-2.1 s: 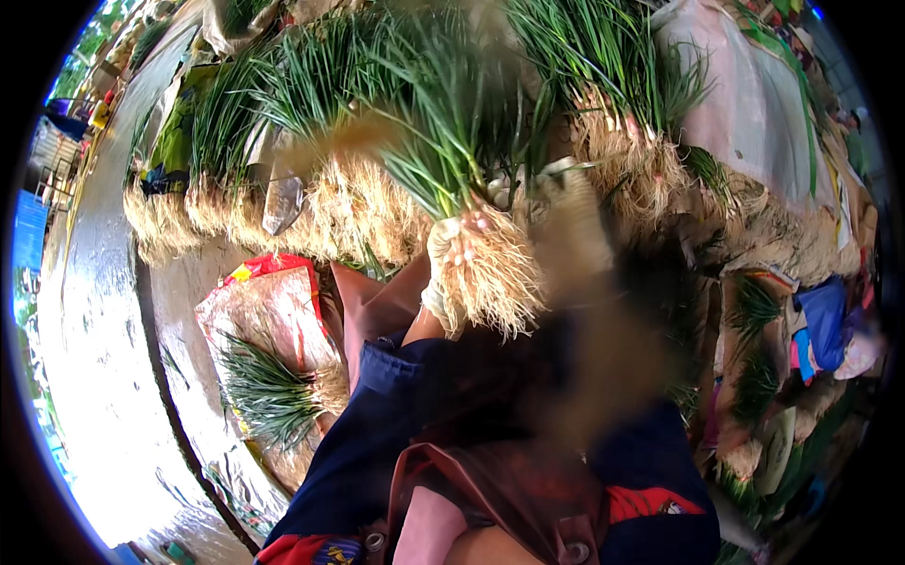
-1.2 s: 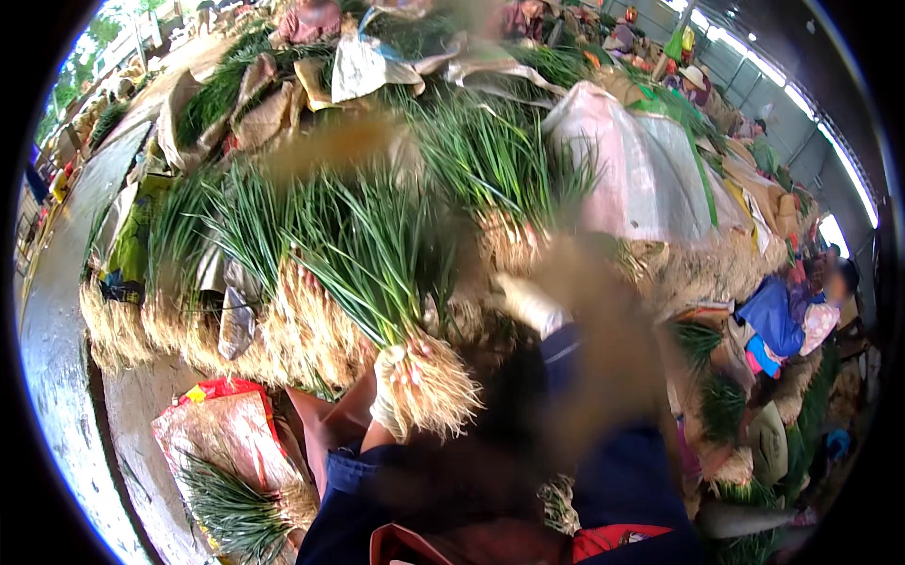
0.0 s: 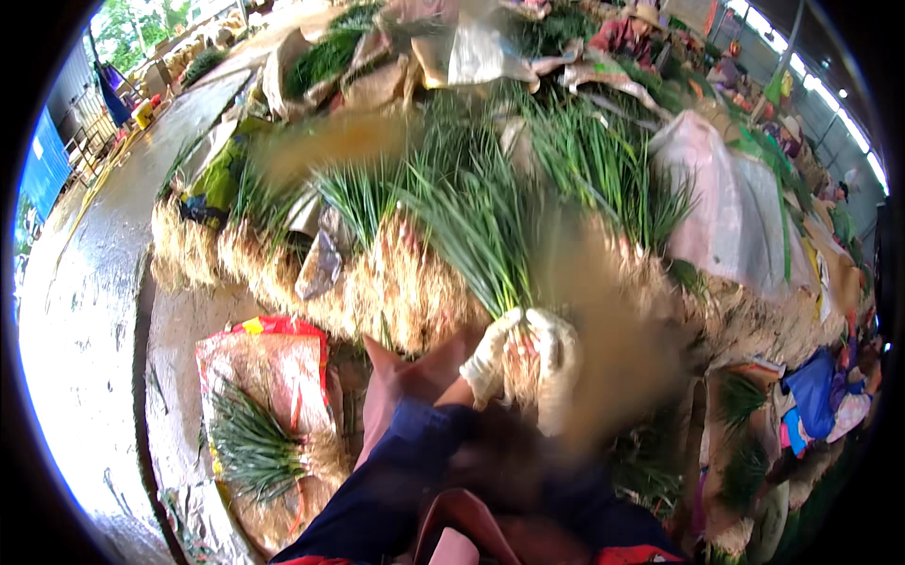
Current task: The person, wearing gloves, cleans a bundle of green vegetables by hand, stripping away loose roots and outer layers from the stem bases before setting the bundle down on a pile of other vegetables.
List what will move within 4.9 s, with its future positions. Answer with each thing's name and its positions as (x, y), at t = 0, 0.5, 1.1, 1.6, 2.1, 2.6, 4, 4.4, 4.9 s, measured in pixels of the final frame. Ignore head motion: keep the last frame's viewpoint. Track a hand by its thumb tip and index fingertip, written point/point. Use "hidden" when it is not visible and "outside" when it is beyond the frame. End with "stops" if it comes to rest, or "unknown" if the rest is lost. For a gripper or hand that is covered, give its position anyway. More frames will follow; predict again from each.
large bundle of green onions: (498, 268) (509, 288) (519, 296) (489, 343) (470, 335) (473, 392) (457, 431) (459, 431) (469, 433)
left hand: (513, 314)/(533, 323) (528, 322)/(540, 322) (539, 352)/(552, 347) (498, 418)/(513, 394) (432, 416)/(431, 401) (393, 390)/(405, 368) (374, 408)/(389, 388) (377, 406)/(392, 386) (387, 403)/(403, 383)
right hand: (549, 330)/(541, 319) (558, 324)/(547, 322) (626, 336)/(606, 321) (588, 296)/(584, 286) (564, 358)/(564, 347) (697, 381)/(704, 357) (666, 447)/(662, 428) (616, 446)/(606, 439) (665, 453)/(675, 439)

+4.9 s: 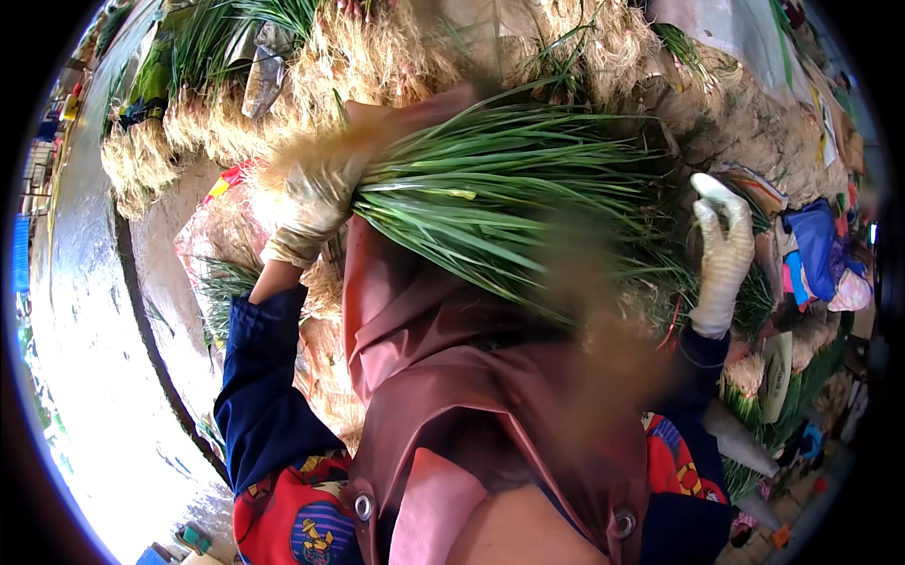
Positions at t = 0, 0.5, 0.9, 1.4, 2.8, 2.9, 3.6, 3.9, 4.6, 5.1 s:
large bundle of green onions: (452, 195) (444, 198) (444, 192) (430, 190) (304, 142) (292, 149) (263, 226) (254, 249) (252, 310) (260, 309)
left hand: (350, 180)/(362, 147) (360, 183)/(369, 144) (365, 176)/(375, 140) (340, 185)/(344, 150) (343, 238)/(345, 217) (334, 241)/(337, 219) (316, 283)/(319, 266) (311, 301)/(310, 274) (264, 305)/(263, 297) (282, 306)/(281, 297)
right hand: (695, 204)/(705, 185) (614, 151)/(599, 162) (506, 193)/(507, 180) (659, 151)/(648, 129) (642, 150)/(657, 137) (639, 163)/(655, 148) (251, 126)/(251, 119) (295, 111)/(278, 112) (445, 33)/(440, 19) (292, 289)/(282, 269)

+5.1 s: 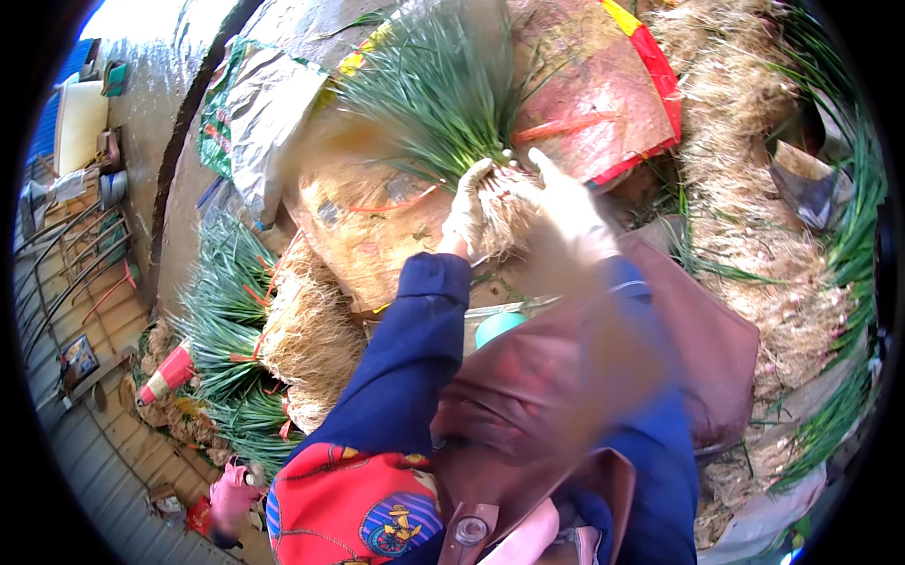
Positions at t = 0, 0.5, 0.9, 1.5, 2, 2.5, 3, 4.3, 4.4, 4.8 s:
left hand: (479, 168)/(490, 160) (493, 165)/(459, 188) (472, 183)/(482, 184) (492, 190)/(471, 200) (469, 153)/(469, 157) (469, 155)/(475, 165) (481, 152)/(483, 161) (325, 211)/(327, 200) (312, 225)/(312, 216) (692, 301)/(693, 272)
right hand: (516, 191)/(533, 156) (517, 204)/(511, 170) (497, 179)/(510, 164) (521, 186)/(524, 164) (591, 189)/(595, 185) (519, 203)/(525, 197) (515, 203)/(520, 198) (480, 190)/(473, 188) (481, 191)/(478, 181) (654, 172)/(652, 162)

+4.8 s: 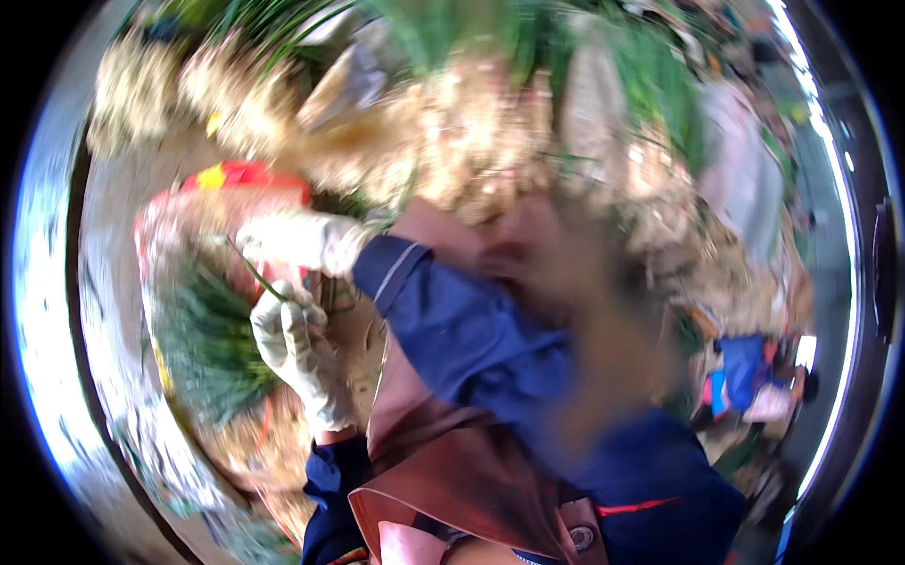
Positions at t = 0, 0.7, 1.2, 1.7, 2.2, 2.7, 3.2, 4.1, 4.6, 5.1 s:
single green onion: hidden hidden (620, 130) (617, 169) (629, 184) (610, 202) (605, 214) (489, 53) hidden hidden
left hand: (293, 309)/(289, 292) (631, 204)/(621, 193) (583, 182)/(578, 169) (585, 218)/(573, 185) (638, 240)/(637, 243) (595, 274)/(600, 279) (606, 279)/(609, 285) (545, 104)/(527, 76) (616, 257)/(621, 255) (615, 229)/(629, 243)
right hand: (268, 257)/(269, 249) (650, 173)/(659, 168) (602, 167)/(608, 159) (662, 193)/(660, 196) (626, 260)/(639, 237) (621, 225)/(602, 213) (625, 222)/(609, 221) (643, 190)/(651, 187) (640, 226)/(616, 220) (651, 209)/(650, 208)

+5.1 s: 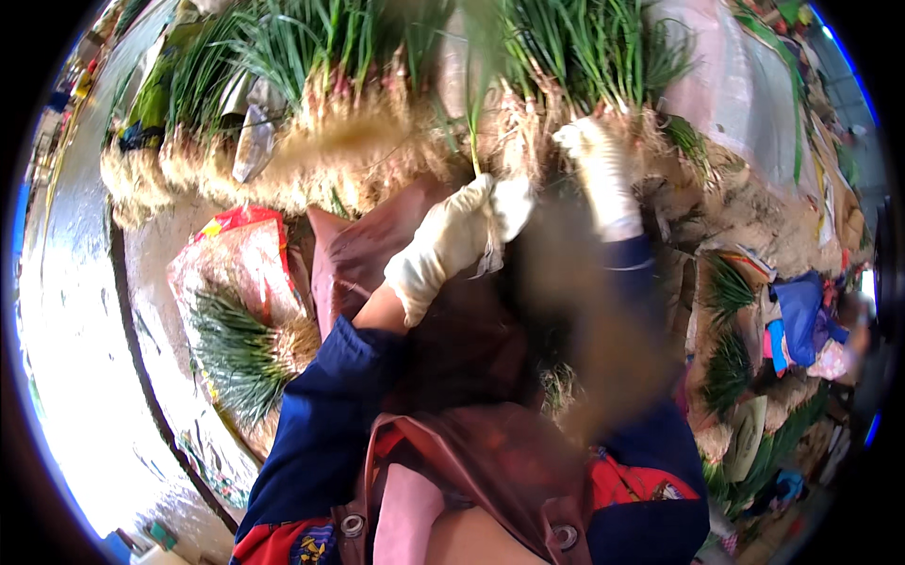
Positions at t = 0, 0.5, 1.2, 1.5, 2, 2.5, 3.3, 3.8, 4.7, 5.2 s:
small bunch of green onions: (477, 158) (461, 146) (457, 127) (488, 133) (475, 148) (427, 118) (475, 151) (442, 205) (427, 154) (458, 155)
left hand: (484, 178)/(518, 188) (489, 172)/(515, 162) (473, 143)/(489, 137) (515, 159)/(523, 156) (508, 182)/(518, 186) (437, 144)/(460, 140) (500, 166)/(513, 171) (475, 223)/(499, 225) (434, 178)/(460, 180) (476, 170)/(490, 168)
right hand: (564, 135)/(561, 134) (491, 189)/(488, 182) (576, 130)/(592, 138) (542, 173)/(553, 171) (513, 159)/(499, 162) (572, 169)/(581, 170) (507, 136)/(498, 140) (565, 225)/(587, 203) (556, 112)/(568, 103) (506, 191)/(508, 171)

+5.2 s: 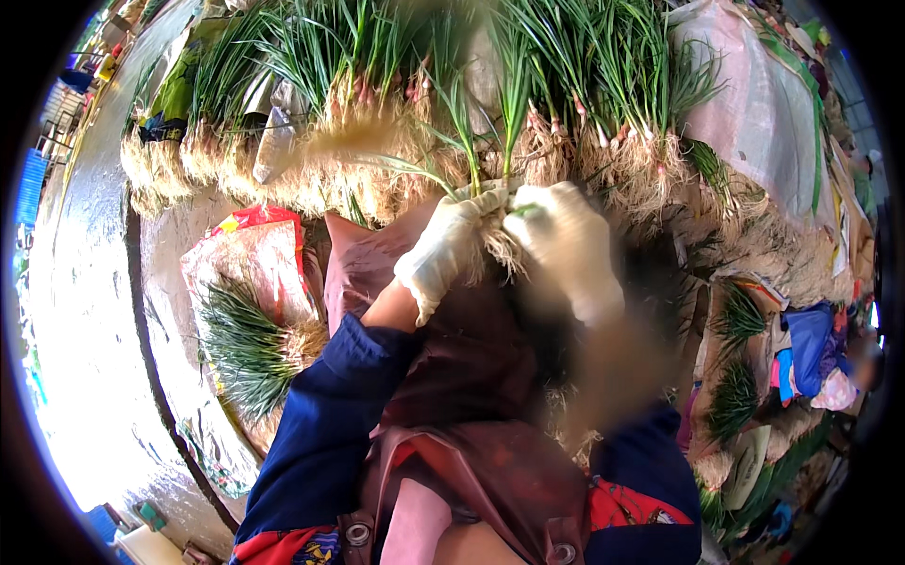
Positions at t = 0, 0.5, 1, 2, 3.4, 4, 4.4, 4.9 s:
small bunch of green onions: (481, 172) (482, 200) (429, 164) (486, 192) (440, 145) (402, 154) (460, 164) (396, 79)
left hand: (498, 188)/(512, 187) (481, 223)/(496, 224) (454, 175)/(477, 175) (498, 211)/(516, 214) (477, 159)/(493, 153) (441, 169)/(460, 173) (486, 191)/(491, 193) (442, 108)/(458, 93)
right hand: (526, 212)/(530, 192) (524, 185)/(519, 127) (557, 97)/(573, 106) (545, 215)/(553, 206) (598, 304)/(608, 309) (484, 143)/(477, 151) (487, 169)/(490, 171) (574, 137)/(598, 142)

